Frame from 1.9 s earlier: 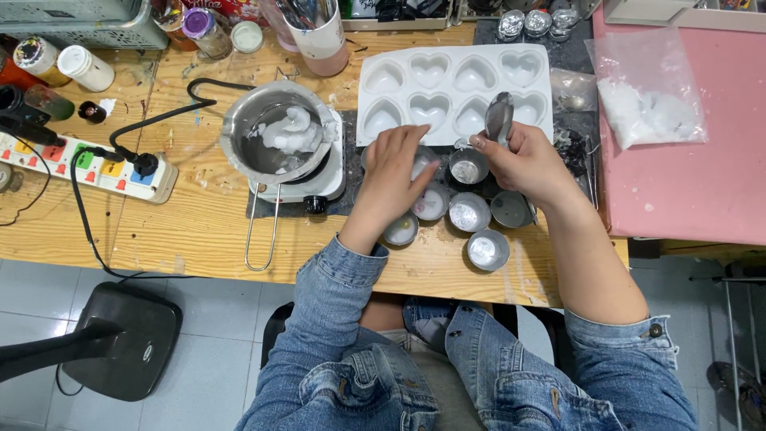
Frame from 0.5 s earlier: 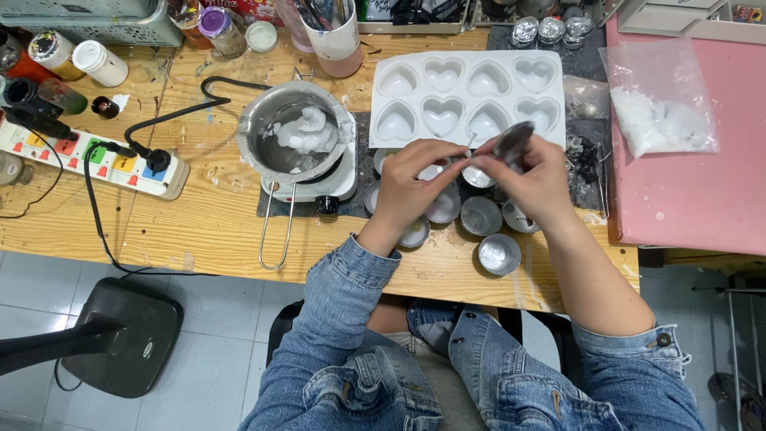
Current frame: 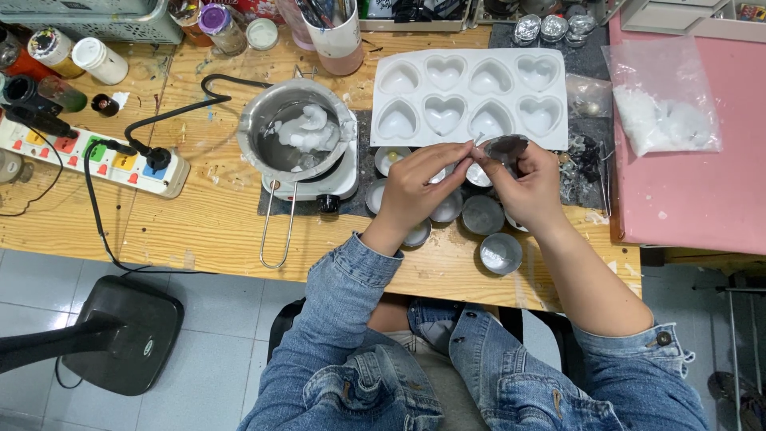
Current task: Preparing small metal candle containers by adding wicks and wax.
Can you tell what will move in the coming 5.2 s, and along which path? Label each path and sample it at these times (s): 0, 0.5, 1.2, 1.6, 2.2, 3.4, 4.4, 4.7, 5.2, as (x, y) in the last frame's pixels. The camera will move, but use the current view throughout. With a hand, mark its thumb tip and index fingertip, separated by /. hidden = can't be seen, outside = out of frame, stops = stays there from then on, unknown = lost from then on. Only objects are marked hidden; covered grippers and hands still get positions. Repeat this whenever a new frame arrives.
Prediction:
metal spoon: (505, 152) (506, 154) (514, 161) (519, 158) (517, 162) (521, 153) (531, 150) (566, 144) (602, 140)
short wick with metal tab: (475, 144) (476, 142) (477, 152) (478, 167) (477, 162) (482, 162) (485, 161) hidden hidden
left hand: (468, 165)/(469, 144) (462, 164)/(471, 142) (464, 163)/(470, 153) (465, 172)/(473, 162) (465, 170)/(470, 162) (471, 171)/(475, 163) (480, 176)/(485, 156) (488, 178)/(491, 151) (444, 168)/(445, 152)
right hand: (482, 159)/(481, 149) (485, 156)/(483, 149) (487, 162)/(488, 157) (491, 168)/(490, 170) (488, 167)/(488, 169) (498, 163)/(493, 166) (495, 158)/(492, 162) (531, 153)/(536, 150) (592, 156)/(613, 154)

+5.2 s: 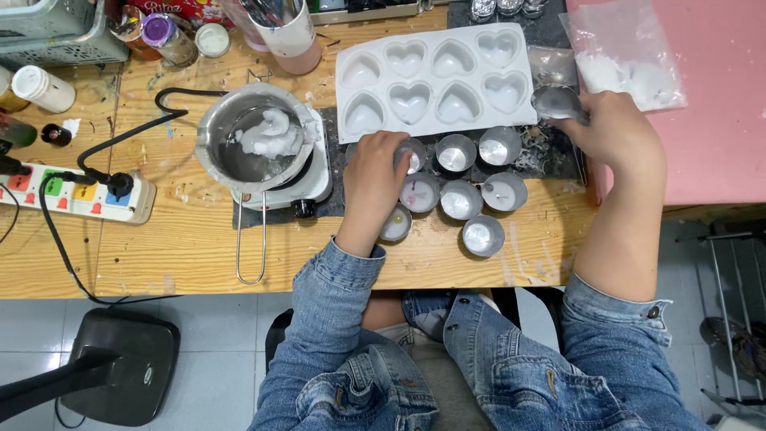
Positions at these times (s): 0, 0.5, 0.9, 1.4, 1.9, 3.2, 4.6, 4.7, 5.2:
metal spoon: (565, 107) (555, 94) (464, 131) (484, 115) (441, 129) (386, 135) (404, 134) (405, 135) (406, 147)
small metal candle tin: (409, 156) (413, 156) (421, 147) (423, 140) (415, 140) (382, 135) (394, 141) (395, 143) (403, 147)
left hand: (410, 154)/(408, 138) (401, 149)/(399, 129) (408, 135)/(405, 119) (395, 124)/(428, 118) (380, 120)/(412, 117) (357, 120)/(389, 129) (363, 127)/(394, 133) (363, 128)/(394, 133) (387, 124)/(417, 132)
right hand: (556, 124)/(577, 119) (536, 113)/(547, 104) (455, 143)/(451, 129) (466, 138)/(456, 118) (455, 142)/(468, 136) (418, 130)/(421, 123) (430, 143)/(429, 140) (420, 143)/(429, 145) (435, 153)/(439, 150)

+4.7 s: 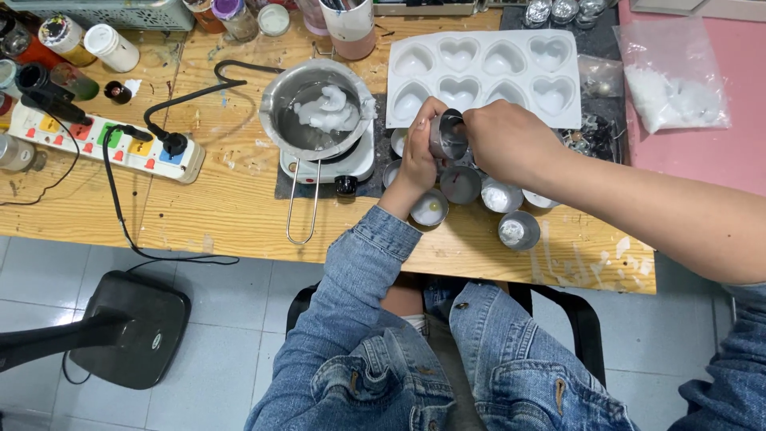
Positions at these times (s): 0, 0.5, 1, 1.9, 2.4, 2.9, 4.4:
metal spoon: (458, 128) (457, 141) (447, 129) (456, 130) (460, 129) (494, 147) (473, 107)
white wax piece: hidden hidden hidden hidden (451, 149) hidden (441, 129)
left hand: (421, 116)/(448, 125) (437, 117)/(465, 128) (426, 100)/(452, 117) (422, 109)/(452, 117) (429, 112)/(451, 113) (434, 119)/(456, 104) (417, 103)/(457, 106)
right hand: (473, 137)/(480, 140) (486, 148)/(489, 147) (475, 138)/(480, 134) (460, 141)/(481, 139) (455, 139)/(471, 149) (473, 132)/(477, 160) (505, 110)/(502, 99)

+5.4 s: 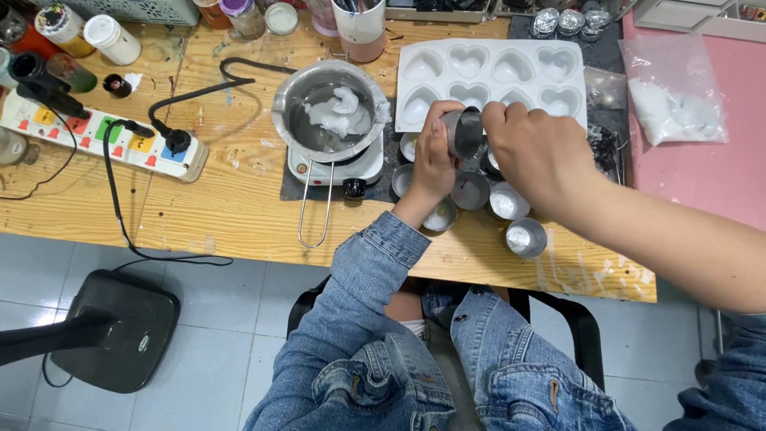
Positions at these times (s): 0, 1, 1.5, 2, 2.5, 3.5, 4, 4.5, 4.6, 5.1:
metal spoon: (476, 134) (463, 131) (469, 139) (488, 145) (473, 117) (425, 87) (532, 114) (508, 133) (507, 134) (549, 125)
small metal candle tin: (462, 133) (447, 129) (453, 137) (465, 136) (458, 131) (467, 132) (492, 143) (489, 156) stops
small metal candle tin: (469, 192) (469, 192) (469, 192) (469, 192) (469, 192) (469, 192) (469, 192) (469, 192) (469, 192) (510, 158)
pink wick: (466, 188) (466, 188) (466, 188) (466, 188) (466, 188) (466, 188) (466, 188) (466, 188) (466, 188) (498, 165)
left hand: (435, 121)/(463, 113) (412, 123)/(445, 107) (419, 112)/(461, 116) (435, 109)/(474, 119) (427, 116)/(459, 120) (437, 111)/(466, 140) (454, 113)/(493, 129) (465, 179)/(461, 171) (468, 181)/(465, 174) (506, 148)/(501, 144)
right hand: (508, 137)/(509, 128) (499, 129)/(499, 121) (505, 136)/(503, 127) (474, 148)/(488, 154) (449, 100)/(460, 132) (415, 110)/(422, 103) (511, 137)/(519, 130) (501, 142)/(512, 142) (499, 143)/(509, 141) (529, 149)/(541, 147)

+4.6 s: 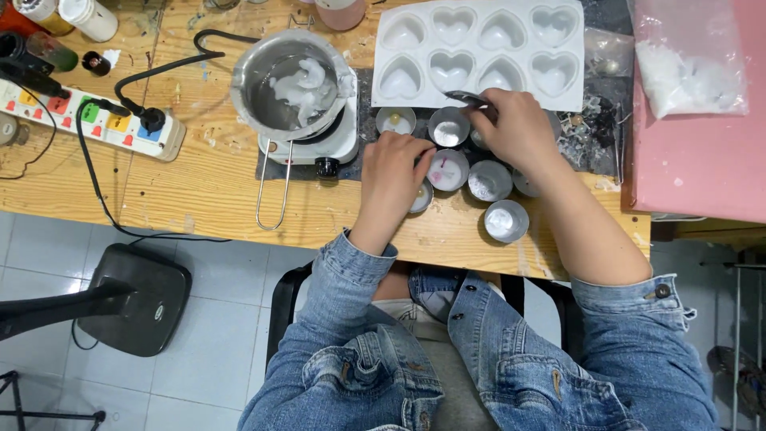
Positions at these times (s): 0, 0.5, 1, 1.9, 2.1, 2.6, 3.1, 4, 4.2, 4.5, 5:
metal spoon: (476, 103) (515, 92) (500, 116) (645, 93) (635, 99) (511, 124) (480, 134) (483, 148) (489, 155) (488, 159) (633, 103)
small metal candle tin: (448, 170) (478, 129) (476, 133) (477, 124) (477, 119) (481, 115) (482, 110) (481, 119) (479, 124) (481, 128) (489, 133)
pink wick: (444, 166) (467, 136) (464, 135) (461, 133) (460, 129) (465, 123) hidden hidden hidden hidden (584, 116)
left hand: (433, 154)/(430, 147) (463, 118)/(458, 114) (455, 109)/(474, 106) (455, 111)/(468, 108) (454, 108)/(467, 103) (458, 97)/(477, 90) (462, 107)/(478, 92) (464, 119)/(476, 112) (466, 121)/(476, 119) (467, 122)/(476, 118) (468, 121)/(482, 115)
right hand: (468, 113)/(480, 111) (493, 119)/(507, 116) (489, 120)/(491, 100) (640, 101)/(632, 93) (617, 111)/(624, 102) (504, 128)/(504, 102) (496, 137)/(477, 118) (502, 143)/(476, 127) (504, 146)/(477, 133) (503, 151)/(481, 132) (595, 111)/(604, 89)

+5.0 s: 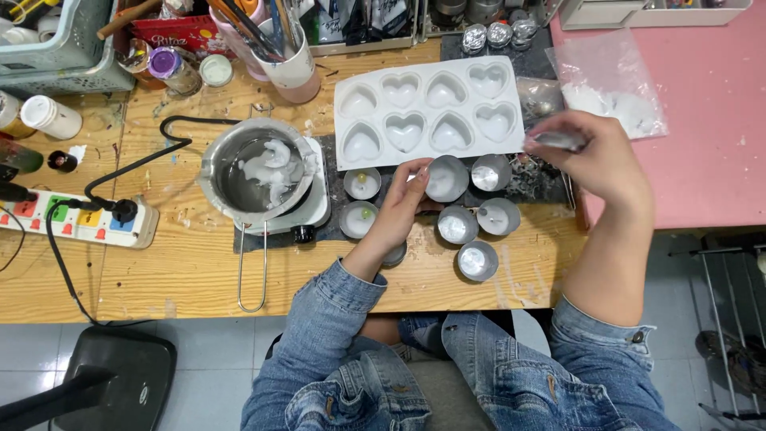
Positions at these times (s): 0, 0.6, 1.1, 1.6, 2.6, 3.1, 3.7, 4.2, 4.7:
metal spoon: (563, 141) (551, 131) (466, 161) (431, 159) (414, 168) (408, 171) (445, 175) (343, 127) (306, 121)
small metal candle tin: (445, 178) (440, 160) (428, 157) (421, 157) (411, 172) (409, 174) (416, 167) (407, 156) (408, 155)
white wax piece: (442, 183) (435, 167) (424, 164) hidden hidden hidden hidden (319, 128) hidden
left hand: (422, 173)/(436, 165) (418, 152)/(440, 134) (400, 144)/(425, 135) (388, 147)/(421, 134) (391, 143)/(418, 160) (386, 141)/(415, 160) (391, 151)/(418, 149) (375, 140)/(397, 152) (376, 138)/(400, 133)
right hand: (532, 151)/(535, 132) (543, 137)/(527, 142) (476, 168)/(468, 151) (460, 172)/(459, 165) (439, 182)/(437, 172) (433, 186)/(432, 177) (424, 174)/(440, 194) (332, 132)/(357, 131) (318, 123)/(323, 107)

